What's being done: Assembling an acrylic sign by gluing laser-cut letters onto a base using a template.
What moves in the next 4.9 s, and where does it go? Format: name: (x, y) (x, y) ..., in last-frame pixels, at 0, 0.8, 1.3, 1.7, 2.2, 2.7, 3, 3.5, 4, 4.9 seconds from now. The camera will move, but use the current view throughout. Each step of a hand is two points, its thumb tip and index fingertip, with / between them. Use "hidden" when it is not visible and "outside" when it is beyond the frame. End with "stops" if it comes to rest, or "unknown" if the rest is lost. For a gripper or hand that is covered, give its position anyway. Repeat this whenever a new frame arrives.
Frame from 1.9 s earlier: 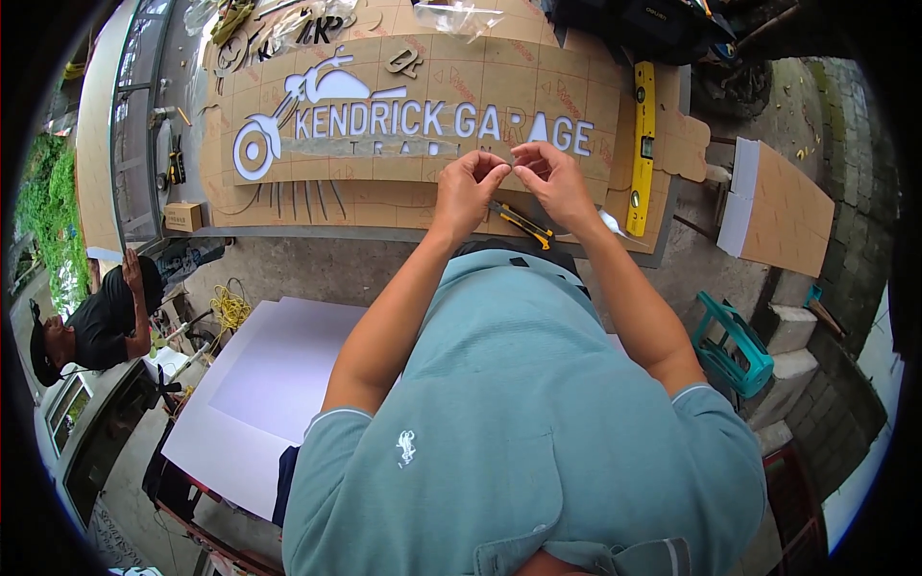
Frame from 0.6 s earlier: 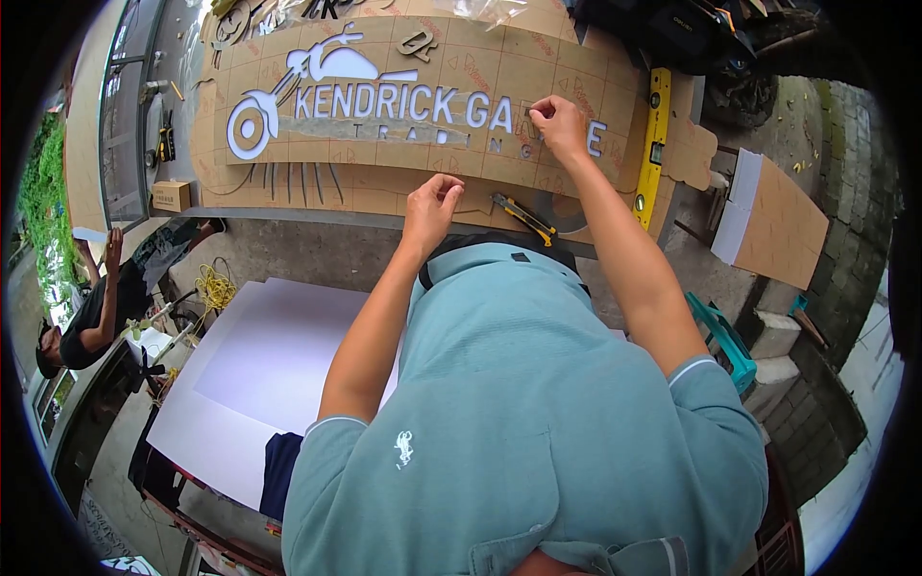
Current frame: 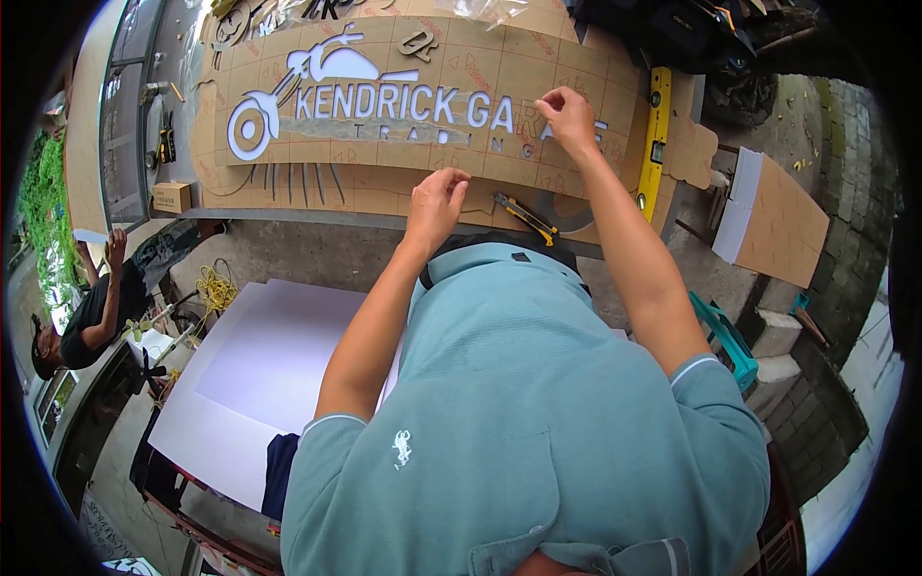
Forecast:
brown paper-backed letter R: (524, 117) (524, 117) (524, 117) (525, 116) (527, 116) (526, 121) (524, 130) (434, 162) hidden hidden
left hand: (463, 183)/(464, 176) (510, 173)/(520, 134) (508, 171)/(519, 132) (510, 174)/(520, 133) (510, 176)/(520, 132) (515, 130)/(511, 116) (514, 136)/(510, 128) (423, 166)/(415, 161) (505, 112)/(487, 90) (515, 109)/(483, 88)
right hand: (537, 105)/(543, 105) (545, 112)/(536, 105) (544, 116)/(539, 105) (548, 110)/(540, 100) (548, 114)/(540, 101) (540, 113)/(540, 104) (535, 122)/(539, 114) (540, 237)/(541, 233) (597, 235)/(619, 229) (592, 221)/(613, 214)

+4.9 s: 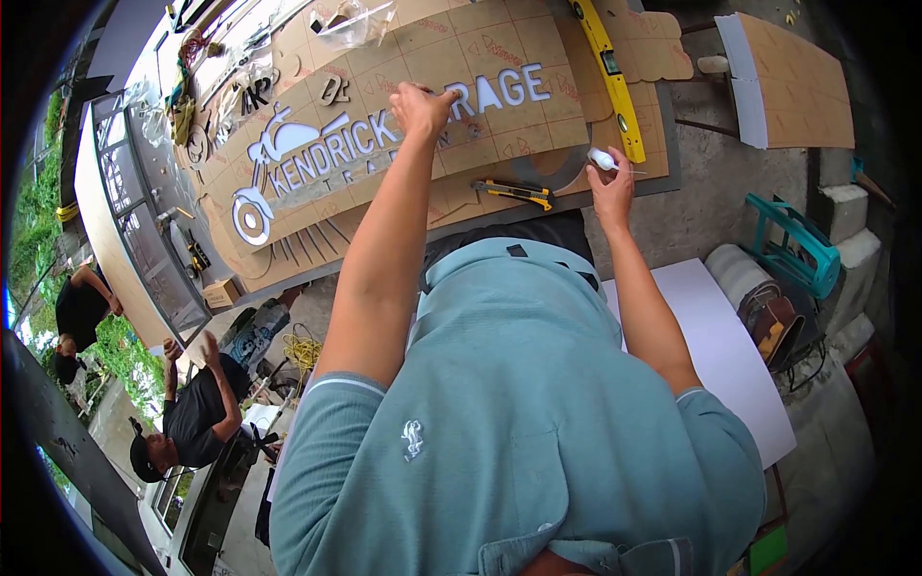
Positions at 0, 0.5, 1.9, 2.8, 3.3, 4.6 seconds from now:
small white glue bottle: (602, 160) (579, 141) (519, 144) (524, 141) (546, 135) (431, 173)
left hand: (456, 95)/(420, 92) (456, 96)/(420, 93) (460, 95)/(423, 95) (460, 96)/(426, 94) (460, 96)/(425, 93) (453, 178)/(445, 161)
right hand: (589, 165)/(609, 148) (574, 147)/(580, 123) (521, 156)/(521, 136) (524, 152)/(526, 132) (542, 142)/(547, 126) (463, 173)/(454, 150)

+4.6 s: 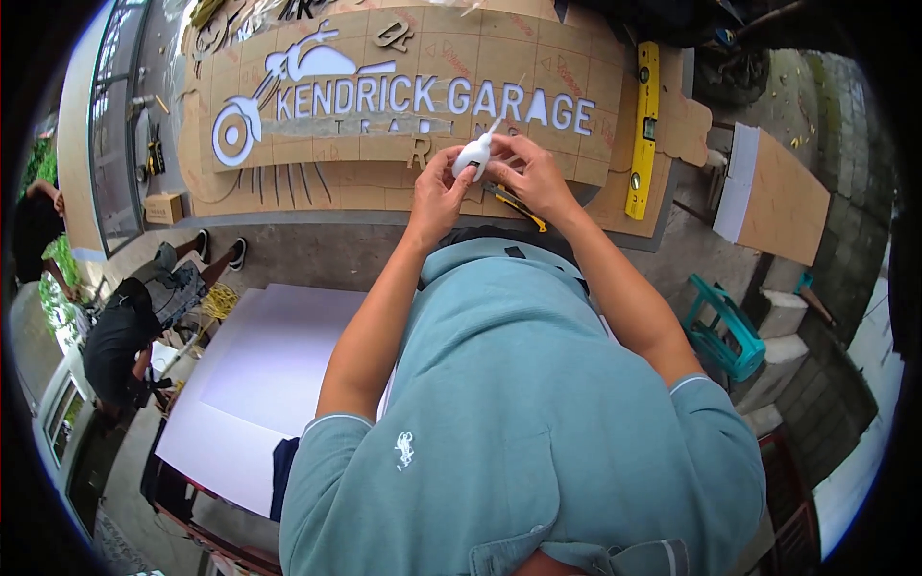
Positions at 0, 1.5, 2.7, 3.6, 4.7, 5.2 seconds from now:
brown paper-backed letter R: (419, 150) (419, 150) (419, 150) (419, 150) hidden (365, 40)
small white glue bottle: (473, 157) (451, 150) (432, 171) (464, 194) (453, 196) (453, 196)
left hand: (476, 170)/(472, 152) (460, 151)/(450, 139) (441, 178)/(434, 167) (464, 202)/(465, 182) (407, 148)/(401, 148) (364, 49)/(353, 49)
right hand: (489, 169)/(487, 144) (540, 127)/(522, 98) (535, 125)/(516, 97) (550, 208)/(549, 203) (516, 87)/(514, 83) (529, 128)/(526, 125)

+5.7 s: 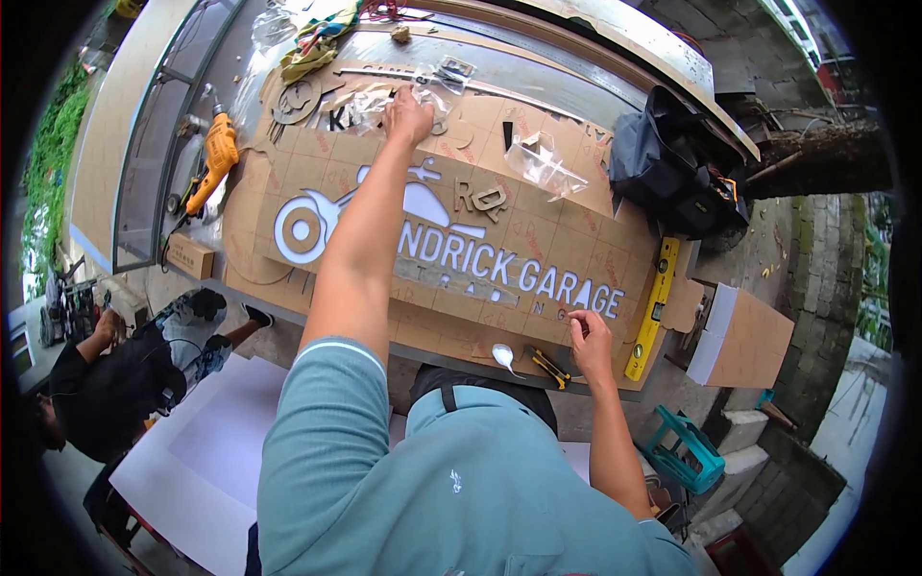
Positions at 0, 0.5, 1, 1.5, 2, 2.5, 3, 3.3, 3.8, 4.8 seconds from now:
clear plastic bag of black letters: (451, 75) (454, 76) (457, 90) (456, 90) (456, 93) (463, 87) (471, 92) (472, 103) (456, 106) (446, 99)
black letter A with brown paper backing: hidden hidden hidden hidden (468, 100) (487, 94) (497, 101) (506, 111) (511, 108) (523, 103)
left hand: (428, 103)/(409, 84) (441, 89)/(438, 73) (453, 105)/(446, 95) (450, 100)/(454, 100) (451, 102)/(451, 102) (451, 103)/(457, 104) (452, 105)/(457, 108) (451, 110)/(454, 112) (448, 105)/(450, 111) (433, 86)/(430, 83)
right hand: (575, 320)/(573, 316) (571, 338)/(569, 334) (523, 199)/(522, 197) (459, 99)/(464, 81) (463, 95)/(464, 85) (491, 87)/(487, 87) (503, 89)/(500, 89) (512, 98)/(508, 98) (479, 100)/(478, 101) (506, 85)/(503, 85)

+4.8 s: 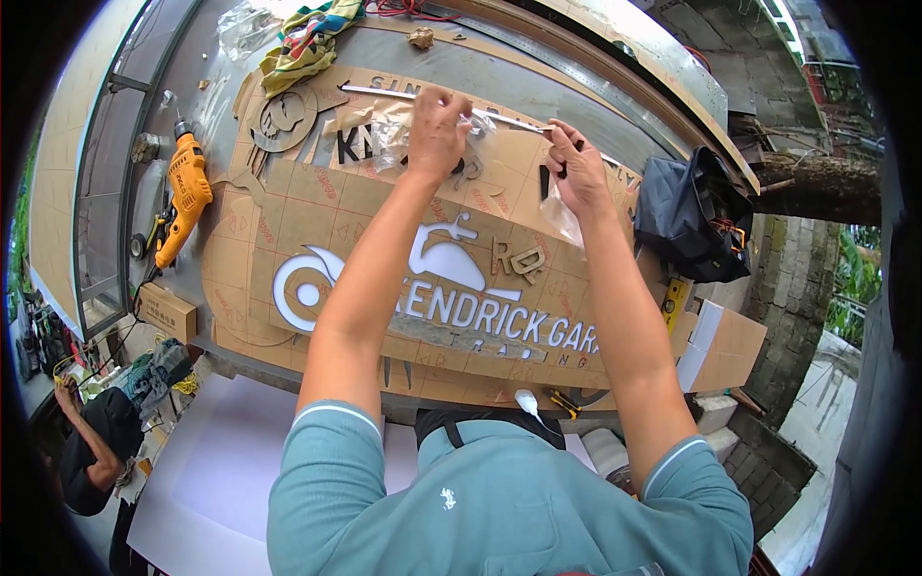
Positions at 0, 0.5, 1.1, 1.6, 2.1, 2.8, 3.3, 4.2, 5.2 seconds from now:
clear plastic bag of black letters: (477, 130) (485, 129) (499, 156) (499, 156) (499, 156) (499, 156) (499, 156) (499, 156) hidden
black letter A with brown paper backing: (571, 151) (639, 242) (660, 360) (663, 418) hidden hidden hidden (610, 347) (595, 326)
left hand: (464, 114)/(461, 111) (520, 160)/(510, 144) (569, 396)/(567, 394) (630, 441)/(633, 430) (614, 448)/(607, 443) (594, 461)/(605, 457) (603, 451)/(602, 449) (564, 443)/(572, 426) (548, 450)/(551, 430)
right hand: (555, 128)/(548, 122) (610, 224)/(606, 211) (615, 387)/(614, 368) (679, 396)/(666, 383) (646, 442)/(631, 434) (626, 472)/(617, 469) (616, 467)/(618, 461) (614, 341)/(614, 327) (591, 321)/(591, 311)

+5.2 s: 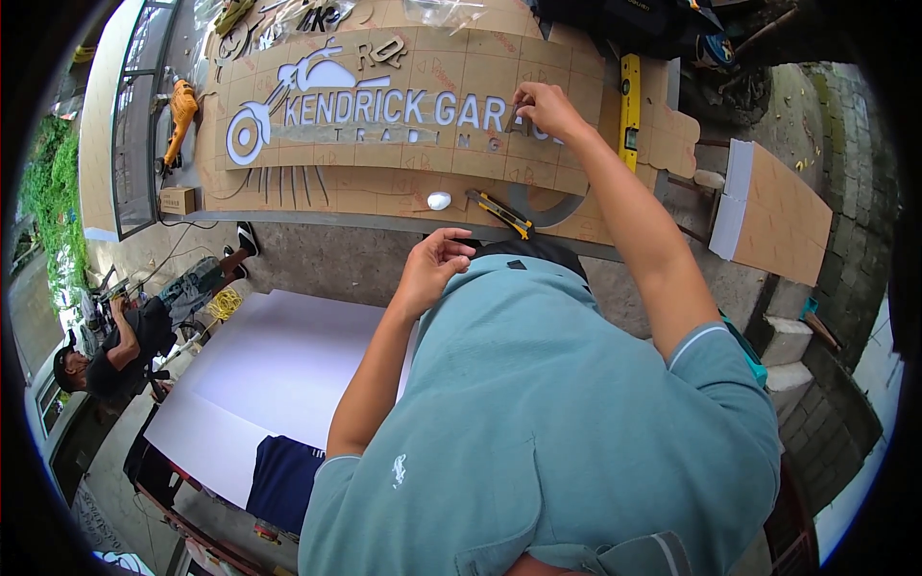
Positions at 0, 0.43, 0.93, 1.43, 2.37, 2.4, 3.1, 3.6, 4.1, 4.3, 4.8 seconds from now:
tiny triangular inner piece of letter A: hidden hidden (541, 163) (526, 161) (519, 114) (519, 114) (521, 115) (521, 117) hidden hidden hidden
left hand: (467, 262)/(469, 235) (483, 244)/(483, 221) (530, 160)/(520, 136) (520, 161)/(509, 145) (508, 212)/(512, 205) (507, 212)/(511, 205) (506, 214)/(510, 207) (506, 216)/(508, 208) (509, 218)/(510, 210) (509, 217)/(509, 208) (513, 189)/(512, 158)
right hand: (518, 113)/(516, 102) (540, 98)/(537, 85) (545, 171)/(539, 168) (532, 160)/(528, 162) (520, 112)/(524, 110) (521, 111)/(524, 110) (522, 112)/(525, 110) (531, 111)/(536, 108) (522, 122)/(534, 116) stops

